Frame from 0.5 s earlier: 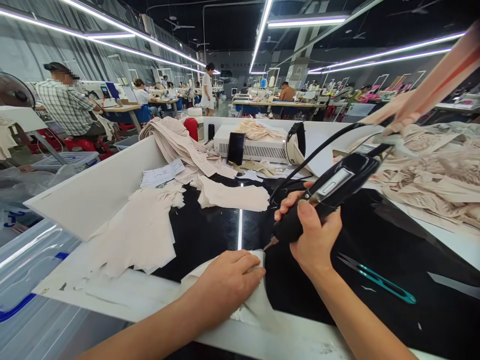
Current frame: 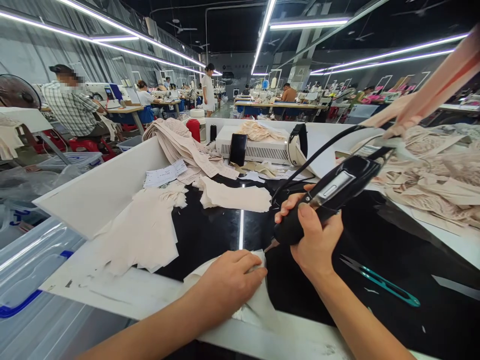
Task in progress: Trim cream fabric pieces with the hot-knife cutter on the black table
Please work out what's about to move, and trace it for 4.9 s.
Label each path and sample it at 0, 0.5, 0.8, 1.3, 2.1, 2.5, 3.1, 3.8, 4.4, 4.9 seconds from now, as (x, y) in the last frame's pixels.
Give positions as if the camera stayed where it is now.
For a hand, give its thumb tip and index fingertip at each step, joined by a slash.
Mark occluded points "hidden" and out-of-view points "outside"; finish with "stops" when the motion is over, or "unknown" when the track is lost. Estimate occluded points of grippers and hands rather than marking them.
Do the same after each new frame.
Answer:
black hot-knife cutter: (335, 192) (333, 193) (331, 193) (330, 193) (332, 195) (330, 194) (317, 195) (323, 194) (341, 202) (335, 209)
cream fabric piece: (243, 290) (242, 292) (241, 292) (241, 293) (241, 294) (241, 294) (241, 295) (240, 296) (210, 273) (203, 267)
left hand: (256, 276)/(263, 278) (254, 280)/(263, 274) (258, 280)/(262, 273) (261, 282)/(263, 271) (257, 279)/(260, 274) (257, 279)/(263, 272) (255, 282)/(262, 273) (256, 281)/(261, 273) (229, 261)/(231, 243) (252, 291)/(253, 286)
right hand: (295, 200)/(304, 193) (292, 202)/(302, 193) (291, 201)/(301, 192) (290, 201)/(301, 191) (290, 203)/(302, 194) (289, 202)/(302, 192) (278, 203)/(291, 192) (281, 200)/(295, 190) (298, 210)/(307, 200) (290, 219)/(299, 205)

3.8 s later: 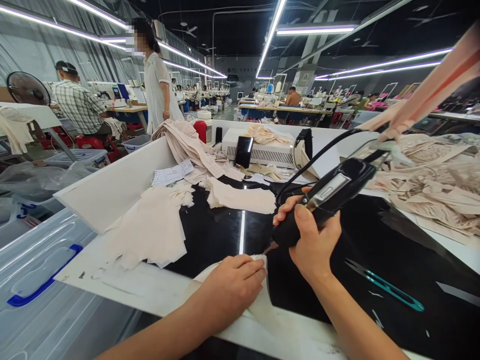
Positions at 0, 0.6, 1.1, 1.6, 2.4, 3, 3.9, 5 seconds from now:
black hot-knife cutter: (332, 197) (350, 204) (343, 211) (344, 214) (343, 211) (349, 217) (362, 225) (329, 204)
cream fabric piece: (245, 294) (216, 271) (210, 264) (209, 263) (209, 264) (208, 264) (216, 260) (215, 260)
left hand: (262, 280)/(266, 273) (235, 260)/(237, 243) (259, 290)/(259, 285) (258, 287)/(259, 272) (260, 287)/(260, 274) (260, 289)/(261, 273) (254, 288)/(254, 276) (260, 288)/(257, 274)
right hand: (291, 201)/(303, 193) (308, 211)/(316, 203) (300, 220)/(308, 207) (300, 224)/(308, 210) (300, 216)/(309, 205) (302, 224)/(313, 211) (310, 226)/(326, 214) (284, 212)/(299, 202)

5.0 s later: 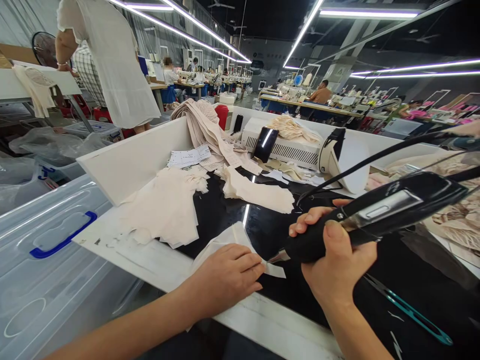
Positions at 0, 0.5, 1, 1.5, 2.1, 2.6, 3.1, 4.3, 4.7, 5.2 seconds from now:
black hot-knife cutter: (383, 213) (403, 221) (401, 226) (421, 234) (404, 227) (365, 196) (353, 203) (346, 196) (333, 197) (344, 208)
cream fabric piece: (223, 249) (223, 248) (224, 247) (224, 247) (227, 247) (232, 276) (233, 273) (229, 274) (229, 275) (230, 278)
left hand: (267, 284)/(265, 270) (263, 283)/(263, 270) (263, 283)/(264, 269) (261, 283)/(263, 268) (256, 275)/(260, 264) (238, 268)/(243, 270) (252, 261)/(262, 243) (245, 265)/(254, 245) (246, 266)/(255, 246) (248, 265)/(259, 246)
right hand: (322, 213)/(336, 205) (333, 217)/(352, 210) (328, 226)/(343, 215) (342, 229)/(360, 219) (337, 224)/(351, 215) (321, 197)/(332, 200) (316, 203)/(325, 204) (305, 199)/(317, 201) (296, 201)/(307, 203) (305, 209)/(311, 208)

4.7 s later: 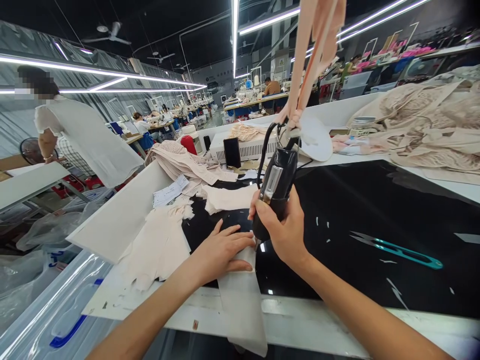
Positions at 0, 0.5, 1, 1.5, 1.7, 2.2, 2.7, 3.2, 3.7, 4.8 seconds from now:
black hot-knife cutter: (277, 185) (284, 192) (283, 193) (283, 193) (288, 189) (284, 192) (286, 197) (288, 192) (291, 187) (324, 208)
cream fabric piece: (241, 290) (242, 293) (242, 292) (243, 294) (243, 295) (243, 296) (244, 299) (257, 268) (246, 268) (238, 282)
left hand: (253, 274)/(255, 250) (254, 272)/(259, 249) (252, 273)/(257, 248) (252, 271)/(257, 259) (252, 271)/(257, 259) (253, 273)/(257, 258) (255, 273)/(259, 255) (261, 276)/(250, 280) (235, 269)/(249, 268) (238, 256)/(248, 251)
right hand: (252, 200)/(264, 197) (256, 205)/(266, 201) (255, 207)/(265, 201) (254, 207)/(264, 201) (258, 202)/(268, 200) (256, 207)/(264, 202) (256, 213)/(266, 207) unknown

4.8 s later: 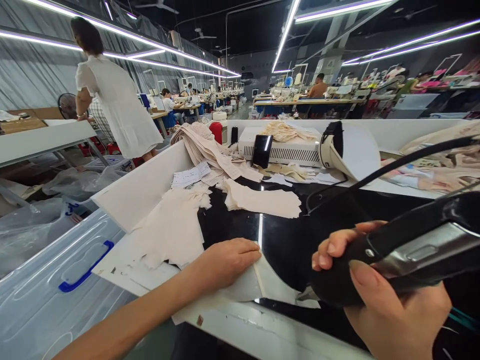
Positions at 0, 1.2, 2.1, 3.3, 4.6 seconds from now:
black hot-knife cutter: (424, 250) (326, 194) (359, 201) (350, 212) (386, 229)
cream fabric piece: (244, 285) (244, 282) (242, 284) (244, 280) (231, 267)
left hand: (249, 259)/(260, 257) (249, 260)/(263, 258) (258, 263)/(266, 262) (255, 278)/(266, 276) (270, 291)/(281, 291)
right hand: (341, 251)/(357, 235) (283, 195)/(300, 191) (309, 205)/(320, 199) (299, 215)/(316, 210) (324, 229)/(340, 224)

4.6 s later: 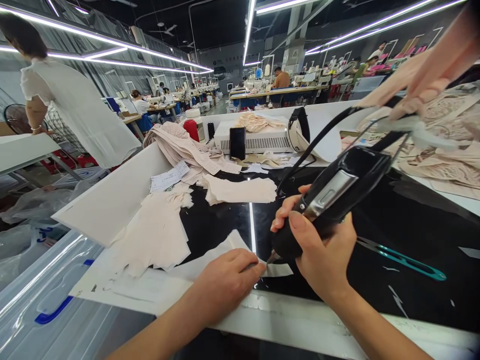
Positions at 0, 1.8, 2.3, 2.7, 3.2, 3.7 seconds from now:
black hot-knife cutter: (335, 198) hidden hidden (362, 159) stops
cream fabric piece: (217, 260) hidden (260, 245) (242, 251) (236, 195) (236, 194)
left hand: (255, 273)/(265, 271) (263, 245)/(253, 253) (281, 230)/(275, 210) (239, 212)/(238, 207) (215, 173)/(219, 170) (214, 180)/(218, 179)

